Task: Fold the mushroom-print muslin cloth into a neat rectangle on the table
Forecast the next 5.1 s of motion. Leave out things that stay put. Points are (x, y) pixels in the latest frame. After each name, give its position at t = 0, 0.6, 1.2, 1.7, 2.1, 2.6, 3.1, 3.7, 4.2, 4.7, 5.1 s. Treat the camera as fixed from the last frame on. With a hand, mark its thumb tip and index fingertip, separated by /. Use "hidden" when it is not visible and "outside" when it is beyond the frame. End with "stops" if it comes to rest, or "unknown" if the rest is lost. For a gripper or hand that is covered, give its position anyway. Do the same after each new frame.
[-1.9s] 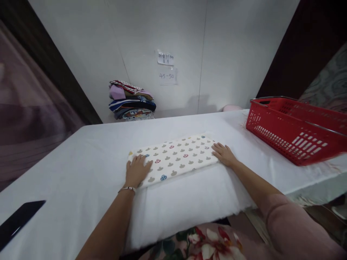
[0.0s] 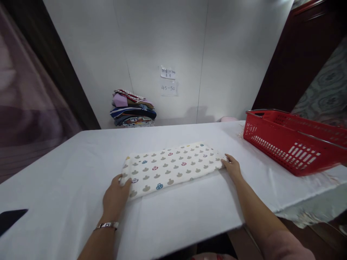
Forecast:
white mushroom-print muslin cloth: (171, 168) (172, 169) (172, 168) (175, 167) (178, 165) (178, 166) (180, 165) (201, 151) (208, 155) (206, 153) (205, 154)
left hand: (129, 177)/(122, 176) (129, 177)/(122, 177) (129, 179)/(125, 178) (129, 181)/(125, 178) (129, 181)/(126, 178) (129, 178)/(122, 180) (130, 174)/(132, 177) (209, 135)/(206, 137) (203, 156)/(199, 149) (210, 165)/(204, 156) (215, 167)/(211, 159)
right hand: (223, 159)/(224, 154) (225, 161)/(224, 157) (201, 150)/(201, 146) (190, 153)/(190, 147) (181, 158)/(181, 152) unknown

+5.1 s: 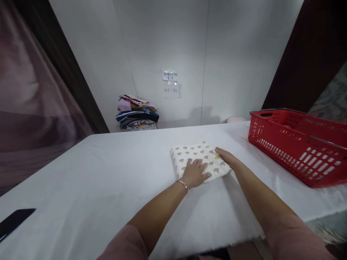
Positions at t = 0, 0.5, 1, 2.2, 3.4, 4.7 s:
white mushroom-print muslin cloth: (201, 160) (198, 162) (186, 167) (173, 171) (171, 172) (171, 172)
left hand: (211, 174)/(208, 165) (191, 166)/(188, 160) (170, 157)/(166, 151) (159, 173)/(159, 167) (155, 193)/(158, 186) (176, 205)/(176, 183)
right hand: (214, 150)/(212, 149) (214, 157)/(214, 153) (201, 175)/(202, 170) (203, 177)/(201, 172) (197, 185)/(188, 181) (172, 188)/(171, 175)

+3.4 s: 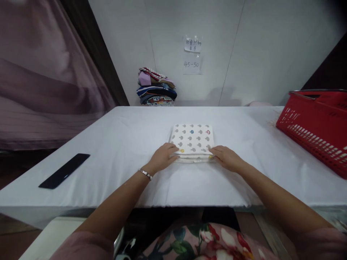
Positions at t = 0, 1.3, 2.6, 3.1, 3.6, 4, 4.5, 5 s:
left hand: (178, 157)/(180, 151) (196, 168)/(197, 152) (187, 136)/(183, 130) (187, 137)/(183, 130) (180, 139)/(175, 136) (175, 134)/(169, 130) (196, 153)/(197, 146) (201, 151)/(202, 146)
right hand: (216, 156)/(207, 152) (193, 155)/(191, 145) (192, 135)/(193, 130) (195, 134)/(197, 129) (211, 141)/(213, 135) (208, 140)/(209, 134) (208, 144)/(209, 146) (207, 146)/(208, 146)

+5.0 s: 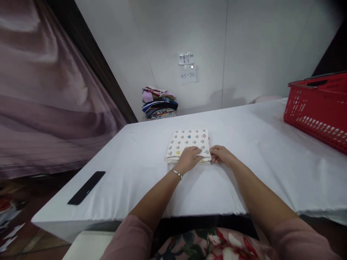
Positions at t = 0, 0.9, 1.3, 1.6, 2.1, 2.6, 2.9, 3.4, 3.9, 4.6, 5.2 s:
left hand: (202, 157)/(203, 152) (200, 158)/(203, 157) (202, 160)/(204, 158) (187, 159)/(188, 154) (167, 158)/(173, 155) (200, 160)/(202, 149) (197, 150)/(199, 151) (202, 163)/(204, 152) (180, 135)/(177, 132) (187, 131)/(185, 130) (199, 135)/(199, 136)
right hand: (208, 151)/(210, 151) (209, 154)/(208, 148) (206, 152)/(208, 144) (207, 154)/(208, 144) (205, 155)/(206, 145) (203, 151)/(206, 141) (204, 148)/(204, 141) (211, 148)/(208, 145) (210, 136)/(208, 135) (206, 134)/(204, 133) (206, 135)/(205, 134)

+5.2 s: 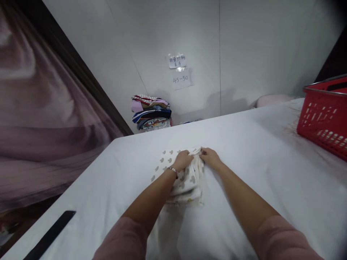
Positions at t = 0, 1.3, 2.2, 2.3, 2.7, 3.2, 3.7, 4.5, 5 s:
left hand: (191, 159)/(191, 159) (194, 155)/(191, 160) (173, 148)/(171, 152) (172, 148)/(171, 152) (172, 147)/(171, 151) (173, 149)/(169, 150) (201, 168)/(196, 162) (201, 174)/(198, 167) (197, 173)/(198, 165)
right hand: (201, 156)/(199, 155) (199, 153)/(198, 151) (203, 153)/(203, 153) (204, 152)/(204, 153) (203, 153)/(203, 153) (206, 154)/(202, 150) stops

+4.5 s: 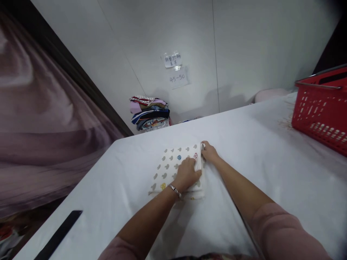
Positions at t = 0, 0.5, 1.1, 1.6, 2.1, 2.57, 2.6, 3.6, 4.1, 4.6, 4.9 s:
left hand: (199, 171)/(196, 163) (195, 170)/(196, 162) (193, 168)/(196, 163) (191, 167)/(194, 163) (190, 167)/(193, 162) (196, 163)/(193, 162) (198, 163)/(194, 162) (192, 160)/(191, 163) (192, 160)/(191, 162) (193, 158)/(194, 166) (177, 154)/(176, 154)
right hand: (203, 151)/(201, 143) (199, 155)/(200, 145) (202, 162)/(205, 147) (200, 159)/(199, 158) (195, 164)/(195, 166) (197, 165)/(199, 165) (196, 166)/(199, 165) (197, 166)/(199, 167) (197, 164)/(200, 164) (196, 160)/(200, 165) (198, 164)/(201, 165)

